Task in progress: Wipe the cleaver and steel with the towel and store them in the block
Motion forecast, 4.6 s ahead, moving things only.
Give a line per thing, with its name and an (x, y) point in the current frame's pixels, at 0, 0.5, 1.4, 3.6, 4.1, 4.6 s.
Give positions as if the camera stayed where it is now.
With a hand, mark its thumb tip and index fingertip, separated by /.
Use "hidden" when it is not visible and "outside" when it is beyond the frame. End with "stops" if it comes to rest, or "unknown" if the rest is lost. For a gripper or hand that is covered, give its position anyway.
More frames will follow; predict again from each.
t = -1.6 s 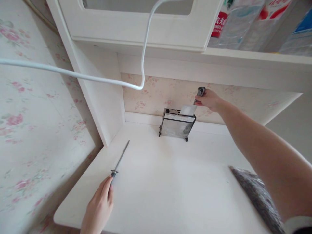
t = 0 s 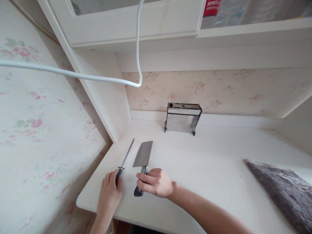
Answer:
metal knife block with black frame: (183, 118) (183, 118) (183, 118) (149, 115) stops
gray-brown patterned towel: (287, 193) (287, 193) (287, 193) (287, 193) (287, 193) (298, 193)
left hand: (120, 177)/(119, 171) (121, 177)/(120, 171) (115, 174)/(112, 170) (133, 107)/(137, 106) (132, 110)/(135, 110) (138, 189)/(137, 178)

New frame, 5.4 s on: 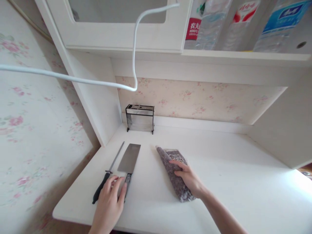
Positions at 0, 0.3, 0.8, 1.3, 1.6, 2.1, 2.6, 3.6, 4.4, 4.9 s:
steel cleaver with dark handle: (128, 166) (128, 166) (128, 166) (128, 166) (127, 164) (123, 163) stops
gray-brown patterned towel: (176, 172) (160, 166) (156, 168) (150, 168) stops
left hand: (124, 185)/(124, 178) (105, 182)/(110, 175) (105, 182)/(109, 178) (130, 182)/(131, 179) (128, 180)/(130, 177) (124, 179)/(125, 176) (124, 180)/(125, 176) (125, 181)/(127, 177) (181, 161)/(177, 171) (178, 160)/(176, 170)
right hand: (177, 172)/(170, 161) (158, 160)/(154, 153) (152, 177)/(151, 166) (153, 180)/(151, 170) (147, 178)/(145, 168) unknown

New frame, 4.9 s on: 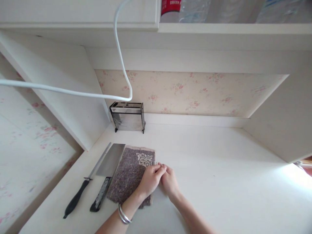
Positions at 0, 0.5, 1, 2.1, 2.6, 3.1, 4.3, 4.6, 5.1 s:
metal knife block with black frame: (128, 117) (128, 117) (128, 117) (128, 117) (127, 117) (137, 118) (170, 118) stops
left hand: (165, 165)/(163, 177) (166, 165)/(163, 177) (165, 166)/(164, 178) (118, 123)/(117, 122) (108, 106)/(112, 107) (122, 111)/(124, 108) unknown
right hand: (158, 166)/(155, 170) (159, 166)/(155, 170) (159, 167)/(156, 171) (153, 130)/(152, 133) (132, 113)/(138, 107) (149, 111)/(148, 108) (185, 114)/(186, 109) (172, 146)/(170, 139) (144, 195)/(136, 171)

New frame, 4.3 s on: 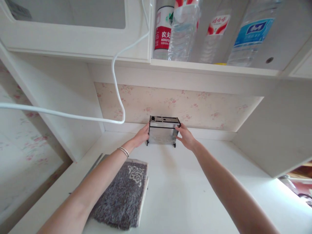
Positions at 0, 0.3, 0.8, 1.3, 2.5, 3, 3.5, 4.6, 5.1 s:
steel cleaver with dark handle: (96, 184) (96, 184) (96, 184) (104, 181) (163, 183) (153, 203) (131, 180) (147, 189) (148, 189)
gray-brown patterned towel: (123, 193) (123, 193) (123, 193) hidden (169, 213) (196, 186) hidden hidden hidden
right hand: (176, 128)/(178, 123) (162, 160)/(161, 152) (132, 213)/(125, 186) unknown

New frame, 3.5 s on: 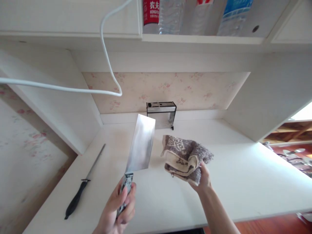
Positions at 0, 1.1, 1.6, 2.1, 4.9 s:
steel cleaver with dark handle: (138, 158) (153, 163) (154, 163) (153, 153) (156, 162)
gray-brown patterned towel: hidden hidden hidden (161, 172) (167, 150)
left hand: (127, 187)/(131, 194) (144, 185)/(150, 192) (147, 185)/(152, 192) (154, 192)/(155, 193) (148, 183)/(152, 182)

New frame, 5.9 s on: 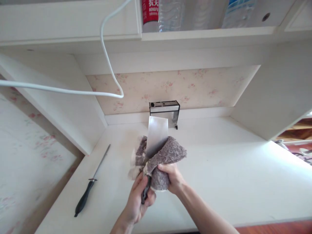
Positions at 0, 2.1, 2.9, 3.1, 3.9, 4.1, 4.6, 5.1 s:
steel cleaver with dark handle: (154, 148) (164, 172) (157, 154) (160, 165) (160, 153) (164, 150) (160, 169) (156, 162)
gray-brown patterned towel: (160, 163) (186, 139) (164, 166) (175, 156) (172, 163) (170, 162) (188, 129) (170, 169)
left hand: (145, 176)/(149, 182) (162, 201)/(162, 188) (152, 190)/(152, 204) (157, 192)/(157, 196) (167, 184)/(164, 179) (170, 189)/(167, 181) (162, 196)/(160, 193) (145, 190)/(148, 190)
right hand: (160, 165)/(159, 158) (183, 133)/(181, 133) (159, 172)/(160, 165) (169, 157)/(171, 149) (167, 174)/(166, 165) (161, 168)/(164, 161) (181, 128)/(181, 125) (171, 175)/(167, 176)

